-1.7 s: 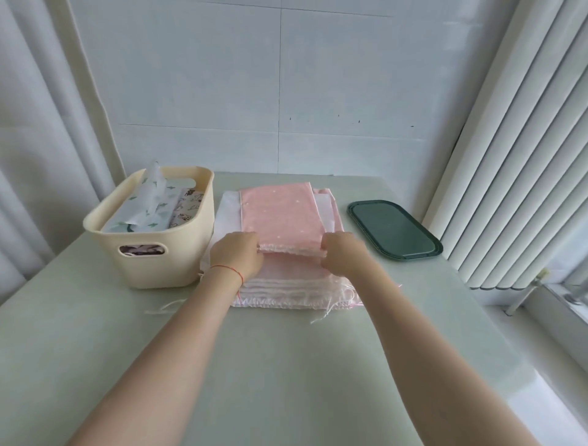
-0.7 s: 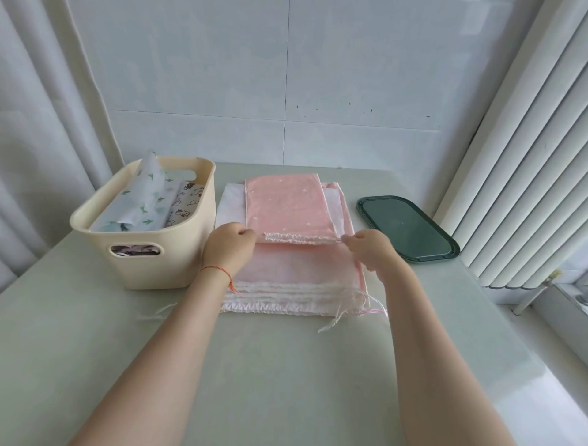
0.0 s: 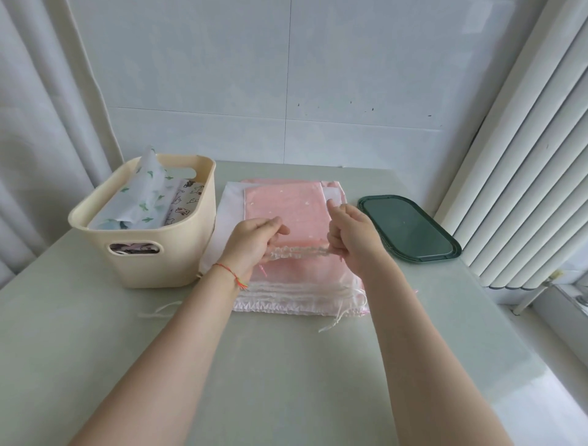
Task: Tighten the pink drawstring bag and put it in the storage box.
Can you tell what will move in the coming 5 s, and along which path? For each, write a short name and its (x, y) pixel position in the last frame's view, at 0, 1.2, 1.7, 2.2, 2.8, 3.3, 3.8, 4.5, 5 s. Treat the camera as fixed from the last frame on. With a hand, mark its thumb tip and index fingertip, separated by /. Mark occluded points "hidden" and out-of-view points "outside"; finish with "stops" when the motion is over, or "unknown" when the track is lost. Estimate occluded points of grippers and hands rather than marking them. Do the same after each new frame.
small pink drawstring bag: (288, 216) (285, 215) (291, 225) (286, 216) (283, 219) (287, 217) (298, 226) (289, 216) (289, 212)
left hand: (280, 221)/(287, 235) (291, 219)/(296, 239) (260, 231)/(269, 236) (284, 230)/(290, 234) (301, 237)/(292, 258) (293, 234)/(297, 246) (290, 235)/(297, 244) (290, 229)/(293, 232) (291, 241)/(293, 228)
right hand: (327, 203)/(346, 224) (316, 216)/(312, 223) (325, 213)/(344, 215) (302, 236)/(314, 255) (313, 207)/(289, 194) (308, 225)/(296, 227) (323, 216)/(313, 220) (293, 241)/(293, 248) (293, 244)/(292, 226)

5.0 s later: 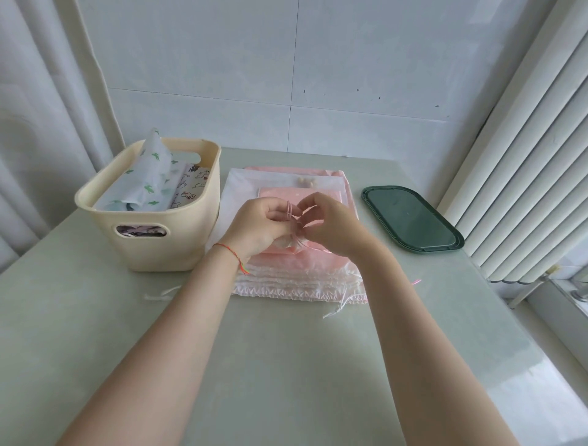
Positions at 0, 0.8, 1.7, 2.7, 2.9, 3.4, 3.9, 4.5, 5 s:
small pink drawstring bag: (296, 199) (298, 205) (295, 211) (305, 205) (308, 206) (304, 213) (295, 211) (305, 204) (307, 202)
left hand: (297, 228)/(299, 215) (290, 216)/(290, 211) (283, 211)/(284, 214) (294, 210)/(295, 213) (287, 207)/(287, 211) (279, 208)/(281, 212) (273, 212)/(277, 217) (270, 209)/(276, 214) (273, 201)/(284, 221)
right hand: (299, 231)/(298, 213) (299, 227)/(304, 216) (300, 224)/(303, 213) (297, 220)/(290, 227) (295, 229)/(292, 229) (331, 197)/(326, 206) (305, 223)/(312, 220) (312, 228)/(319, 230) (324, 218)/(318, 220)

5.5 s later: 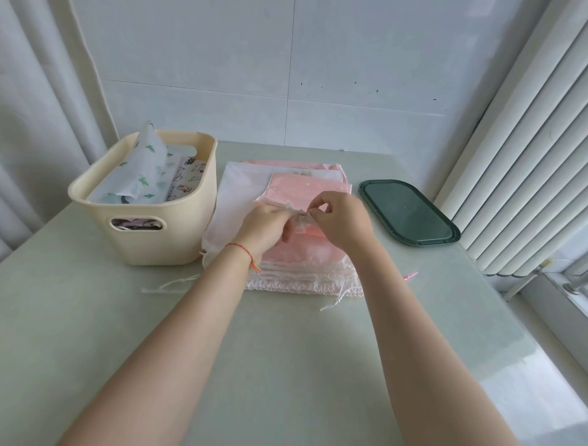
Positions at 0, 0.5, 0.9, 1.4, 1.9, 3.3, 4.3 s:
small pink drawstring bag: (300, 196) (300, 197) (302, 195) (304, 190) (300, 195) (305, 191) (340, 204)
left hand: (293, 213)/(294, 230) (300, 206)/(305, 211) (296, 210)/(301, 219) (289, 211)/(293, 228) (274, 206)/(285, 213) (289, 215)/(291, 220) (288, 209)/(281, 204)
right hand: (314, 207)/(310, 210) (297, 217)/(303, 224) (295, 203)/(307, 222) (308, 213)/(295, 208) (302, 212)/(303, 208) (299, 213)/(291, 208) (301, 219)/(297, 222)

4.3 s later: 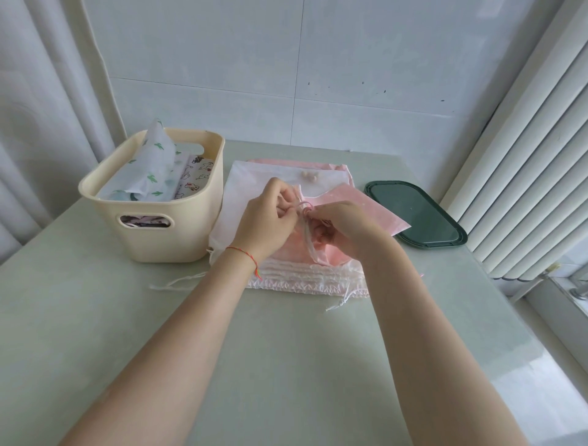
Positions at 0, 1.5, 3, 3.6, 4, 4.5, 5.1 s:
small pink drawstring bag: (347, 204) (332, 223) (300, 229) (299, 229) (308, 218) (297, 221) (301, 219)
left hand: (295, 208)/(288, 203) (286, 214)/(266, 232) (296, 229)/(287, 235) (278, 247)/(298, 224) (280, 207)/(281, 190) (297, 215)/(299, 199) (290, 207)/(290, 191)
right hand: (307, 219)/(304, 222) (331, 207)/(338, 199) (322, 227)/(317, 232) (310, 243)/(314, 232) (327, 211)/(334, 221) (289, 200)/(291, 201) (303, 203)/(312, 203)

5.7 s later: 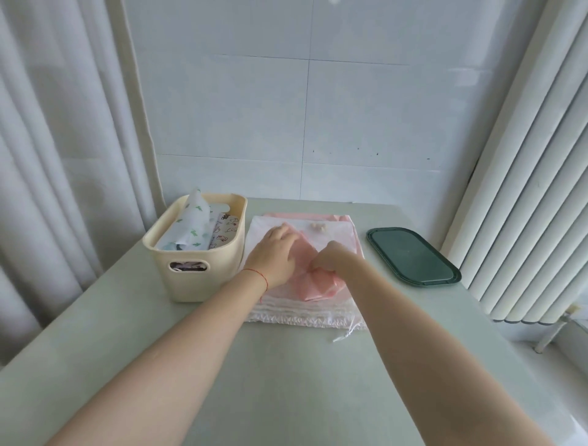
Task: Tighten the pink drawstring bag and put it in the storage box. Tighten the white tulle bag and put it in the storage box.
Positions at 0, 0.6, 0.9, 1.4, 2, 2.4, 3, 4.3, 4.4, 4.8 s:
small pink drawstring bag: (307, 267) (197, 206) (187, 196) (205, 228) (209, 221) stops
white tulle bag: (308, 236) (308, 236) (308, 236) (308, 236) (308, 236) (305, 247) (311, 238) (316, 243) (316, 245) (324, 245)
left hand: (286, 254)/(298, 235) (172, 192)/(181, 203) (198, 214)/(205, 215) (211, 250)/(208, 248) (292, 230)/(303, 223) (272, 260)/(274, 256) (283, 257)/(254, 253) (286, 261)/(269, 267) (286, 267)/(262, 259) (279, 266)/(267, 273)
right hand: (311, 263)/(320, 265) (213, 200)/(211, 193) (203, 214)/(196, 213) (227, 224)/(219, 223) (286, 304)/(291, 293) (317, 280)/(313, 277) (345, 269)/(376, 251) (370, 235)/(381, 252) (368, 239)/(379, 255) (385, 255)/(390, 263)

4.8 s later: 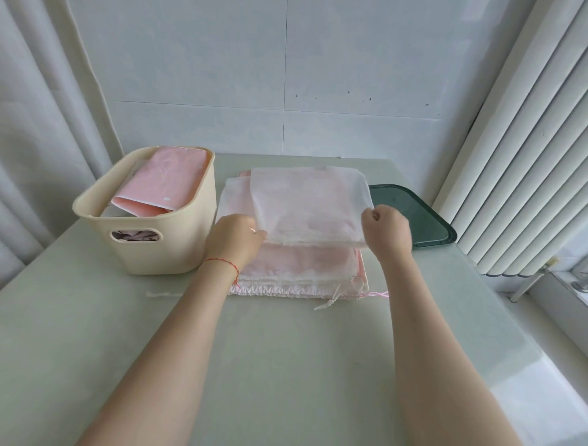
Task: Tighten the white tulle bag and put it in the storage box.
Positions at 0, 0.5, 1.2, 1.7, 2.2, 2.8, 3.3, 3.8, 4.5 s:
white tulle bag: (309, 206) (305, 198) (286, 207) (286, 200) (284, 199) (282, 203) (291, 207) (278, 198) (275, 202)
left hand: (257, 231)/(242, 240) (272, 189)/(254, 209) (240, 222)/(240, 227) (280, 228)/(261, 241) (288, 215)/(279, 237) (276, 229)/(295, 227) (291, 248)/(293, 242) (288, 221)/(290, 224) (299, 239)/(303, 253)
right hand: (377, 215)/(383, 225) (346, 224)/(348, 225) (370, 215)/(371, 223) (339, 209)/(357, 221) (305, 215)/(302, 200) (305, 200)/(300, 213) (362, 189)/(374, 182) (295, 248)/(316, 250) (304, 204)/(302, 215)

